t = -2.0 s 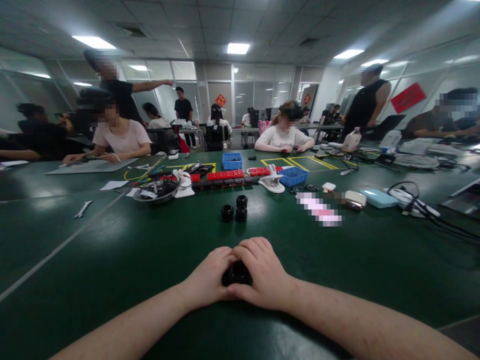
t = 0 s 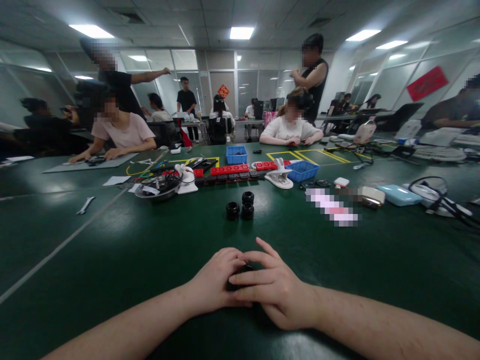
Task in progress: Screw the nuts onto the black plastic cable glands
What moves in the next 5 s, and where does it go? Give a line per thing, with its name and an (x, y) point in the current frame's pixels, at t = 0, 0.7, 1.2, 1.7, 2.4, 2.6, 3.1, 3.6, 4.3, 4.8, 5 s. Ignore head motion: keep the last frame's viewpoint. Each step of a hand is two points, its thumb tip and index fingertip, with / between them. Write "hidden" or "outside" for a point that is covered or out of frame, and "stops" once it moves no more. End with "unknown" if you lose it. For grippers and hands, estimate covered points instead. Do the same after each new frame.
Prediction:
black plastic cable gland body: (237, 283) (239, 283) (241, 282) (243, 277) (237, 266) (237, 266) (235, 267) (319, 232) (366, 235) stops
black plastic ring nut: (245, 276) (248, 279) (251, 280) (260, 245) (279, 255) (283, 264) (282, 265) stops
left hand: (253, 309)/(253, 273) (248, 301)/(252, 272) (253, 305)/(253, 269) (252, 298)/(247, 271) (245, 282)/(240, 262) (245, 281)/(241, 262) (245, 294)/(237, 236) (247, 293)/(237, 236) (247, 293)/(238, 240) (247, 293)/(240, 240) (247, 294)/(242, 243)
right hand: (258, 295)/(234, 300) (241, 296)/(238, 273) (239, 309)/(235, 266) (261, 254)/(250, 234) (280, 264)/(283, 256) (284, 277)/(273, 250) (240, 272)/(232, 256) (316, 236)/(315, 226) (366, 238)/(364, 219) (276, 287)/(276, 244) (276, 274)/(274, 257)

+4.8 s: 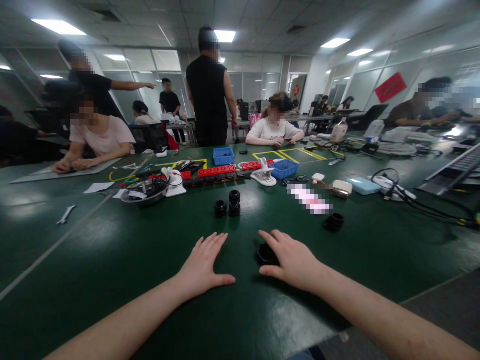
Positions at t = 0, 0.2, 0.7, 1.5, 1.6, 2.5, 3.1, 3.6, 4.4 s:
black plastic ring nut: (265, 254) (264, 255) (356, 209) (341, 217) (337, 217) stops
black cable gland with nut: (235, 197) (235, 197) (235, 197) (235, 197) (235, 197) (236, 196) (256, 199) (259, 225) (220, 270)
right hand: (259, 270)/(260, 235) (260, 259)/(259, 246) (346, 205)/(359, 196) (330, 220)/(339, 205) (328, 213)/(336, 202) (229, 196)/(232, 195) (249, 195)/(251, 194) (253, 222)/(254, 221) (215, 275)/(217, 264)

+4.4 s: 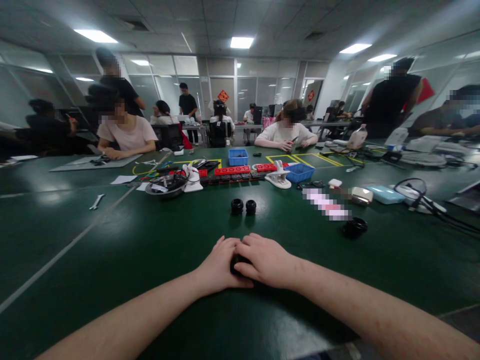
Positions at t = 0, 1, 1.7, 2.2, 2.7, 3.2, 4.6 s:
right hand: (236, 267)/(236, 257) (254, 260)/(241, 260) (243, 280)/(238, 246) (245, 280)/(240, 242) (241, 283)/(236, 255) (240, 286)/(235, 255) (244, 282)/(235, 257)

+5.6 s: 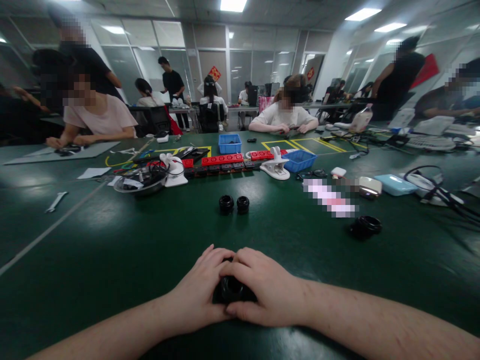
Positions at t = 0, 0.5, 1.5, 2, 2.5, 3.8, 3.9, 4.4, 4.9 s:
right hand: (230, 316)/(219, 280) (230, 317)/(219, 279) (231, 316)/(219, 280) (230, 316)/(218, 279) (226, 327)/(221, 265) (239, 309)/(228, 321) (244, 310)/(224, 315) (221, 318)/(223, 269) (244, 307)/(218, 305)

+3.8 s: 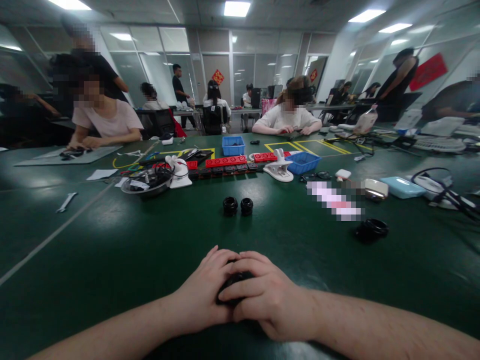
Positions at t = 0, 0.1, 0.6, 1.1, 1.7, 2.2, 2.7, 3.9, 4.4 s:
left hand: (237, 311)/(249, 269) (241, 310)/(251, 270) (243, 316)/(247, 267) (241, 312)/(248, 266) (242, 313)/(249, 264) (238, 311)/(249, 269) (244, 318)/(249, 267) (241, 315)/(250, 265) (243, 321)/(250, 262)
right hand: (244, 311)/(233, 323) (249, 311)/(229, 316) (226, 319)/(227, 271) (249, 309)/(223, 306) (245, 312)/(227, 280) (237, 305)/(225, 288) (250, 313)/(236, 325) (245, 313)/(223, 301) (252, 313)/(224, 295)

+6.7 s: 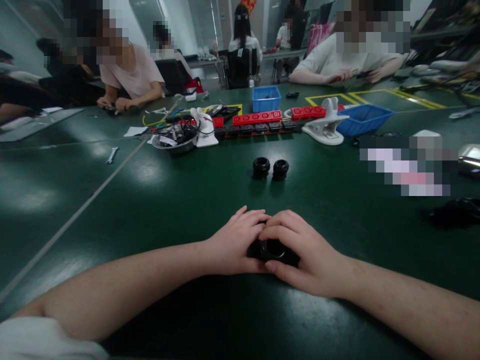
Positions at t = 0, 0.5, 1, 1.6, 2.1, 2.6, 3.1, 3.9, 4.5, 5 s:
black cable gland with nut: (271, 248) (271, 247) (272, 247) (266, 247) (269, 246) (267, 249) (267, 231) (266, 231) (271, 227) (267, 231)
left hand: (271, 271)/(277, 230) (274, 273)/(277, 224) (271, 272)/(276, 230) (274, 274)/(277, 224) (273, 273)/(271, 240) (273, 274)/(278, 230) (268, 251)/(267, 222) (275, 246)/(269, 219) (268, 245)/(267, 220) (274, 247)/(268, 218)
right hand: (270, 261)/(259, 243) (277, 276)/(259, 235) (262, 267)/(262, 238) (281, 262)/(257, 261) (269, 249)/(270, 209) (274, 256)/(254, 246) (268, 251)/(261, 213) (277, 242)/(255, 226) (263, 237)/(265, 213) (276, 245)/(253, 225)

